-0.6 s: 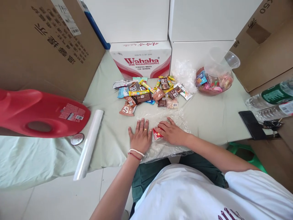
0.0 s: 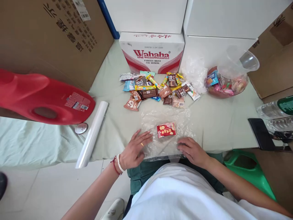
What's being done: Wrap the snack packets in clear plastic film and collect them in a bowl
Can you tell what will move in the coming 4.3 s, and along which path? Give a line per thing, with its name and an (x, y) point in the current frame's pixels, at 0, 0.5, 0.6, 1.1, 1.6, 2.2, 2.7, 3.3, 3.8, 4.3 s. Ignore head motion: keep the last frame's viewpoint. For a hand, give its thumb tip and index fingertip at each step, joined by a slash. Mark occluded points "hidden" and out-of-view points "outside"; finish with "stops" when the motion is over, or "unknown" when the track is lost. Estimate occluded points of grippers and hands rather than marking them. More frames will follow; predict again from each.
red snack packet: (166, 130) (166, 130) (166, 130) (166, 130) (166, 131) (167, 129) (165, 129) (166, 128) (159, 126) (163, 125)
clear plastic film sheet: (166, 135) (165, 133) (165, 132) (158, 128) (172, 124) (166, 127) (170, 129) (173, 130) (160, 126) (163, 124)
left hand: (144, 151)/(153, 141) (144, 148)/(147, 148) (144, 145)/(146, 145) (140, 119)/(139, 121) (157, 137)/(163, 128) (151, 130)/(155, 125) (147, 123)/(147, 124) (170, 138)/(173, 129) (162, 142)/(166, 132) (141, 143)/(142, 139)
right hand: (182, 150)/(177, 149) (182, 153)/(181, 152) (184, 148)/(183, 149) (176, 123)/(172, 120) (165, 125)/(164, 126) (164, 116)/(162, 116) (164, 139)/(158, 135) (184, 131)/(184, 126) (160, 125)/(160, 125) (166, 129)/(164, 124)

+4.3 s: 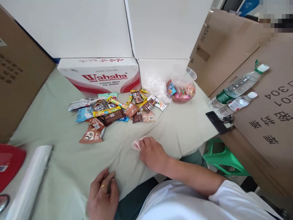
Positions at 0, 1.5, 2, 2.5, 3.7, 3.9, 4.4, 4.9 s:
red snack packet: (138, 145) (179, 84) hidden hidden hidden hidden hidden hidden
clear plastic film sheet: (137, 145) (179, 84) hidden hidden hidden hidden hidden hidden
clear plastic bowl: (185, 76) hidden hidden (47, 178) stops
clear plastic film sheet: hidden hidden hidden (166, 112) (155, 143) (152, 146) (154, 141) (153, 142)
right hand: (142, 149)/(139, 143) (179, 81)/(179, 80) (175, 92)/(174, 89) (176, 108)/(176, 109) (177, 128)/(178, 130) (174, 128)/(175, 131) (163, 124)/(163, 126) (145, 159)/(143, 151)

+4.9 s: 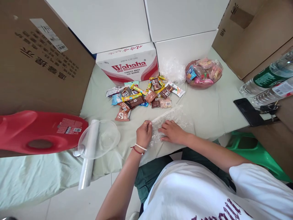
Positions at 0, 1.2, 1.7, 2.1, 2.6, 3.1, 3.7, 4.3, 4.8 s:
clear plastic film sheet: (168, 125) (162, 131) (164, 132) (161, 129) (161, 129) (161, 132) (162, 132) (160, 132) (163, 134)
light brown snack packet: (150, 97) (150, 97) (150, 97) (150, 97) (150, 97) (150, 97) (148, 97) (155, 130) (169, 119)
left hand: (151, 123)/(153, 125) (146, 118)/(147, 122) (144, 141)/(146, 127) (142, 142)/(146, 122) (150, 127)/(152, 121) (151, 125)/(147, 116) (153, 127)/(147, 117) (149, 127)/(147, 117) (146, 128)/(144, 119)
right hand: (161, 138)/(159, 132) (167, 151)/(163, 152) (171, 160)/(165, 155) (151, 145)/(149, 143) (147, 155)/(142, 148) (173, 149)/(165, 141) (155, 102)/(147, 97) (159, 134)/(152, 125) (172, 124)/(166, 116)

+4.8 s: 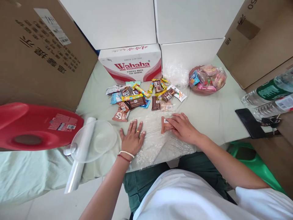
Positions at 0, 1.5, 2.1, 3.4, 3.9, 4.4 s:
clear plastic film sheet: (160, 139) (153, 126) (156, 124) (158, 131) (161, 128) (146, 128)
light brown snack packet: (168, 124) (155, 130) (156, 130) (157, 129) (153, 127) (146, 128)
left hand: (143, 131)/(142, 122) (149, 145)/(156, 135) (151, 137)/(157, 129) (139, 135)/(139, 134) (158, 138)/(161, 128) (157, 142)/(160, 133)
right hand: (171, 129)/(165, 120) (156, 115)/(154, 110) (152, 118)/(154, 112) (155, 140)/(148, 139) (173, 128)/(170, 121) (146, 125)/(146, 125)

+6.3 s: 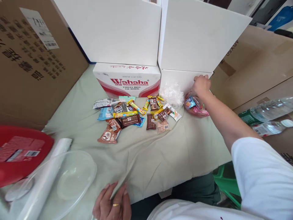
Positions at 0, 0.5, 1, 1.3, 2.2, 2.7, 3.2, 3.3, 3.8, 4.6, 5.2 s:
clear plastic film sheet: hidden (179, 92) (176, 96) (168, 151) (173, 158) (166, 160) (167, 156) (166, 156) (167, 156) (156, 152) (155, 161)
left hand: (123, 191)/(125, 184) (118, 205)/(125, 193) (128, 188)/(132, 180) (153, 154)/(146, 144) (165, 159)/(158, 151) (162, 159)/(158, 153) (161, 162)/(159, 160) (156, 158)/(154, 159) (138, 154)/(138, 156) (137, 156)/(136, 149) (139, 160)/(140, 149)
right hand: (193, 83)/(194, 84) (184, 87)/(184, 86) (187, 91)/(187, 96) (175, 150)/(177, 151) (185, 159)/(182, 155) (173, 155)/(173, 148) (167, 146)/(170, 151) (170, 145)/(172, 146) (182, 133)/(172, 140) (171, 144)/(172, 147) (173, 176)/(169, 174)

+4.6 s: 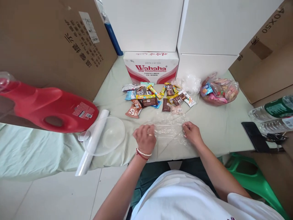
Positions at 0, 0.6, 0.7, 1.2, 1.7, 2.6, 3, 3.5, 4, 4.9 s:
clear plastic film sheet: (168, 129) (168, 135) (169, 136) (169, 137) (171, 140) (169, 138) (168, 141) (170, 140) (170, 140) (168, 138)
long dark brown snack packet: (149, 102) (149, 102) (149, 102) (149, 102) (149, 102) (147, 102) (146, 102) (165, 104) (167, 107) (163, 135)
small dark brown snack packet: (166, 105) (166, 105) (166, 105) (166, 105) (166, 105) (166, 105) (166, 105) (165, 105) (163, 105) (157, 137)
left hand: (153, 129)/(153, 124) (154, 132)/(155, 126) (155, 132)/(156, 125) (154, 133)/(154, 124) (155, 137)/(153, 125) (155, 137)/(152, 126) (154, 137)/(152, 126) (154, 137)/(153, 126) (158, 140)/(151, 125) (152, 136)/(152, 125)
right hand: (183, 125)/(183, 128) (182, 147)/(179, 147) (175, 156)/(171, 151) (176, 155)/(170, 150) unknown

